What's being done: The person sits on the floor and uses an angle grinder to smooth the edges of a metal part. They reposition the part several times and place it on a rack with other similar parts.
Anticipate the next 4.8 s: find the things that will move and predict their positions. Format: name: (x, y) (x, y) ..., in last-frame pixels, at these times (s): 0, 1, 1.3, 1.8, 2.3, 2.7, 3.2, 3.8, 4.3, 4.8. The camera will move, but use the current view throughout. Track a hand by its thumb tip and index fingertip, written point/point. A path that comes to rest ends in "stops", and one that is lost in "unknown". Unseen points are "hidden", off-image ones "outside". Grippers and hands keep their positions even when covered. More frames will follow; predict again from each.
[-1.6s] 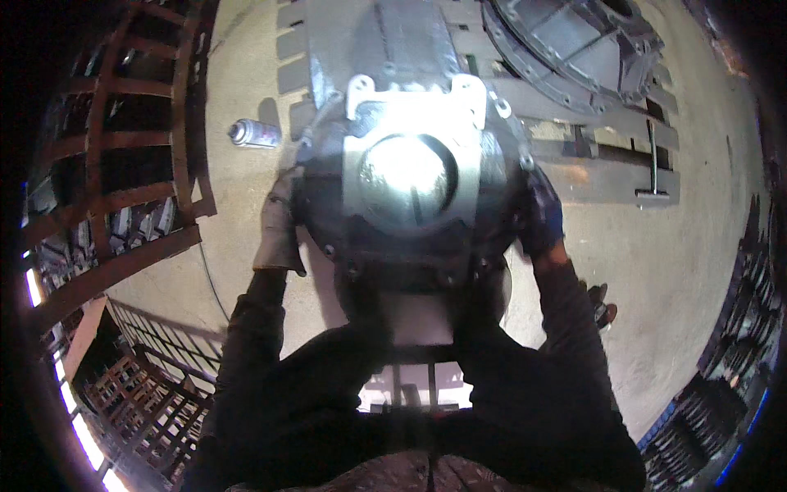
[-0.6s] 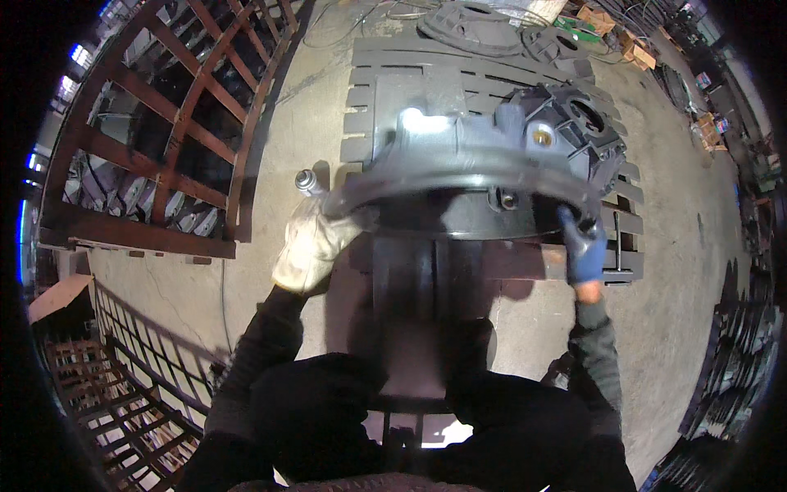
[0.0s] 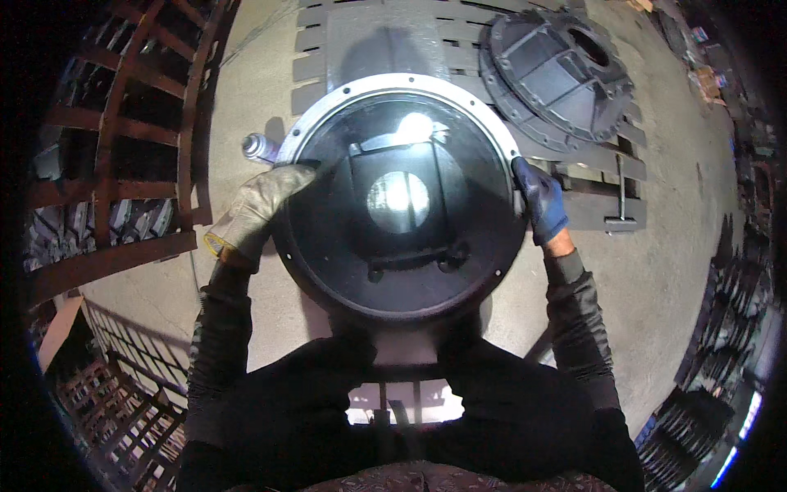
dark cast metal bell housing: (400, 199) (394, 190) (383, 168) (381, 168) (378, 170) (381, 160) (386, 157) (374, 142) stops
corded angle grinder: (566, 329) (566, 329) (566, 329) (566, 329) (566, 329) (566, 329) (566, 335) (583, 403) outside (485, 404)
left hand: (277, 180)/(281, 176) (272, 201)/(290, 175) (322, 94)/(329, 65) (332, 235)/(349, 213) (370, 267)/(380, 217) (385, 256)/(379, 207) (387, 259)/(393, 212) (98, 369)/(136, 267) outside (509, 431)/(532, 404)
right hand: (517, 170)/(512, 163) (509, 231)/(501, 218) (471, 278)/(459, 272) (495, 201)/(479, 211) (537, 243)/(533, 230) (524, 301)/(516, 298) (559, 326)/(572, 316) (571, 359)/(577, 348) (628, 476)/(626, 423) (506, 378)/(516, 337)

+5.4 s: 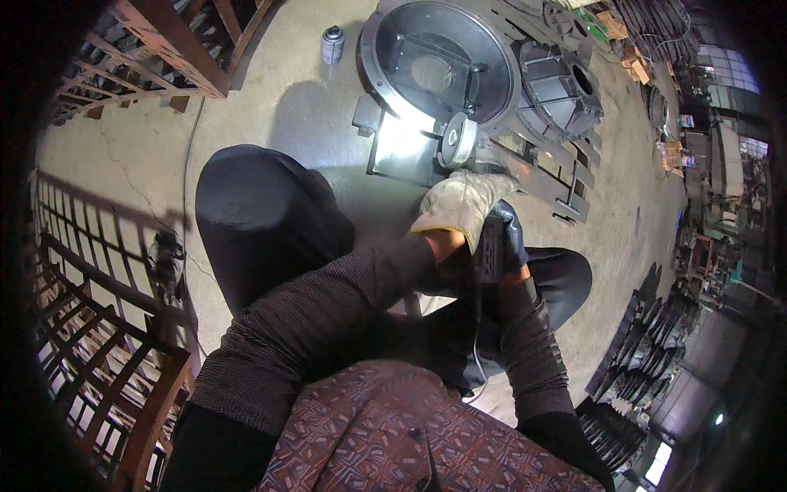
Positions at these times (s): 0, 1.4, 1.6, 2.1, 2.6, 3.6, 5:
dark cast metal bell housing: (440, 68) (440, 68) (440, 68) (440, 68) (440, 68) (440, 68) (430, 133)
corded angle grinder: (484, 207) (475, 198) (475, 196) (478, 199) (619, 344) (488, 337) (483, 326)
left hand: (484, 216)/(494, 196) (455, 207)/(466, 192) (451, 206)/(465, 191) (478, 187)/(501, 171) (607, 296)/(620, 295) outside (389, 109)/(378, 112)
right hand: (501, 212)/(481, 202) (489, 193)/(476, 203) (489, 195)/(471, 193) (490, 191)/(468, 178) (600, 312)/(593, 278) (469, 333)/(472, 332) (490, 152)/(498, 148)

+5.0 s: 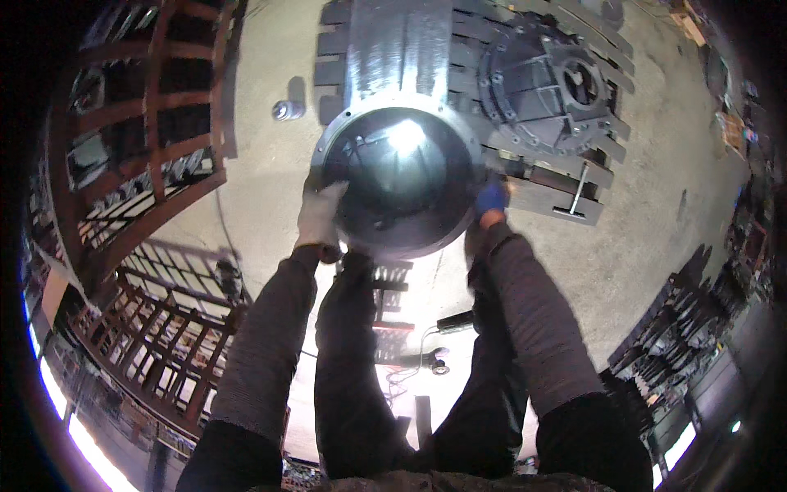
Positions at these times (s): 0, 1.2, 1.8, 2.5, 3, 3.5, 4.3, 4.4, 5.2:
dark cast metal bell housing: (397, 176) (508, 194) (534, 185) (539, 183) (539, 192) (542, 196) (536, 190) (537, 190) (530, 194)
metal T-handle wrench: (578, 194) (578, 194) (557, 189) (602, 269) (542, 241) (510, 240) (546, 264) (534, 257) (541, 273)
left hand: (341, 186)/(339, 181) (488, 166)/(482, 155) (529, 171)/(527, 165) (536, 155)/(535, 151) (516, 168)/(525, 158) (532, 196)/(526, 195) (520, 188)/(520, 179) (521, 188)/(521, 178) (513, 194)/(514, 189)
right hand: (466, 179)/(481, 167) (555, 198)/(551, 197) (555, 201)/(558, 204) (607, 288)/(601, 264) (547, 266)/(549, 243) (505, 251)/(500, 230) (532, 268)/(523, 257) (525, 265)/(517, 256) (538, 321)/(528, 302)

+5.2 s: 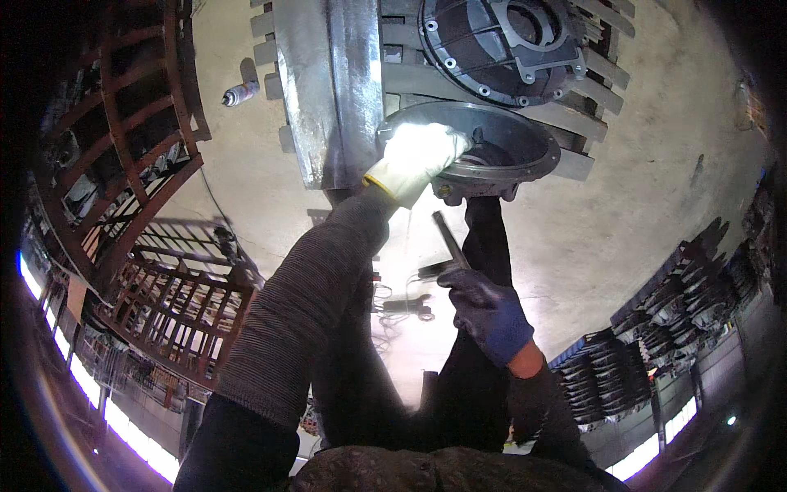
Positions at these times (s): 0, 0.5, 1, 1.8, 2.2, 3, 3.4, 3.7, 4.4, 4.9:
dark cast metal bell housing: (477, 150) (475, 152) (496, 146) (504, 153) (508, 150) (496, 152) (495, 152) (492, 149) (493, 147) (503, 149)
metal T-handle wrench: (455, 250) (427, 223) (441, 216) (477, 241) (545, 236) (534, 226) (529, 213) (539, 188) (548, 189) (537, 229)
left hand: (451, 154)/(455, 147) (412, 171)/(420, 143) (444, 174)/(460, 149) (486, 173)/(507, 162) (479, 167)/(499, 150) (512, 169)/(514, 150) (513, 163)/(517, 140) (502, 160)/(515, 134) (496, 162)/(499, 139) (500, 163)/(519, 146)
right hand: (451, 299)/(442, 278) (416, 239)/(417, 237) (420, 229)/(421, 228) (454, 263)/(452, 249) (519, 268)/(517, 251) (517, 254)/(514, 239) (530, 233)/(528, 228) (522, 177)/(514, 173) (526, 191)/(519, 189) (524, 252)/(519, 235)

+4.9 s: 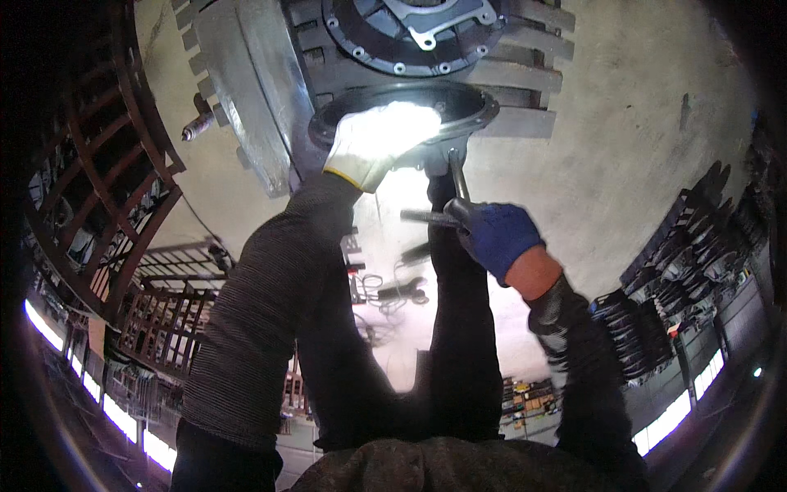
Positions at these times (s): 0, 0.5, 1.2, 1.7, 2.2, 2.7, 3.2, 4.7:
dark cast metal bell housing: (412, 123) (420, 118) (413, 120) (428, 187) (258, 401) (179, 414) (128, 381) (61, 342)
metal T-handle wrench: (456, 199) (531, 198) (516, 104) hidden hidden hidden hidden hidden
left hand: (411, 138)/(429, 115) (400, 141)/(421, 114) (407, 131)/(418, 114) (359, 270)/(366, 238) (222, 442)/(216, 430) (196, 444)/(192, 436) (143, 402)/(140, 396) (63, 351)/(63, 345)
right hand: (458, 225)/(451, 208) (532, 208)/(525, 195) (468, 143)/(463, 142) (459, 127)/(458, 120) (242, 328)/(243, 301) (163, 392)/(164, 379) (111, 362)/(116, 358) (62, 343)/(65, 341)

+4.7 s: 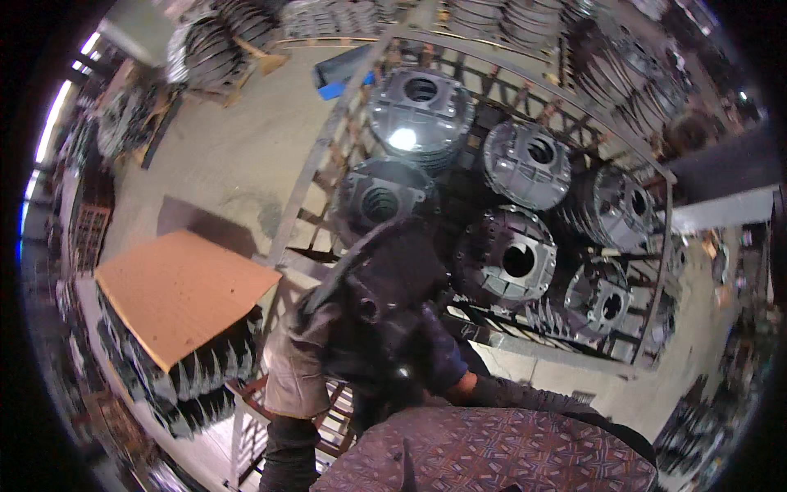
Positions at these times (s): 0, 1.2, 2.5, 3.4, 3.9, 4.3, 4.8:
dark cast metal bell housing: (375, 301) (373, 262) (395, 226) (394, 222) (391, 203) (382, 187) (382, 187)
left hand: (330, 312)/(320, 301) (308, 208)/(310, 203) (346, 190)/(348, 191) (348, 187)/(350, 189) (345, 184)/(342, 182) (325, 158)/(320, 151) (334, 134)/(329, 133)
right hand: (421, 319)/(393, 320) (444, 277)/(443, 274) (453, 210)/(454, 216) (452, 207)/(455, 215) (458, 176)/(466, 178) (402, 110)/(418, 102) (402, 123)/(422, 116)

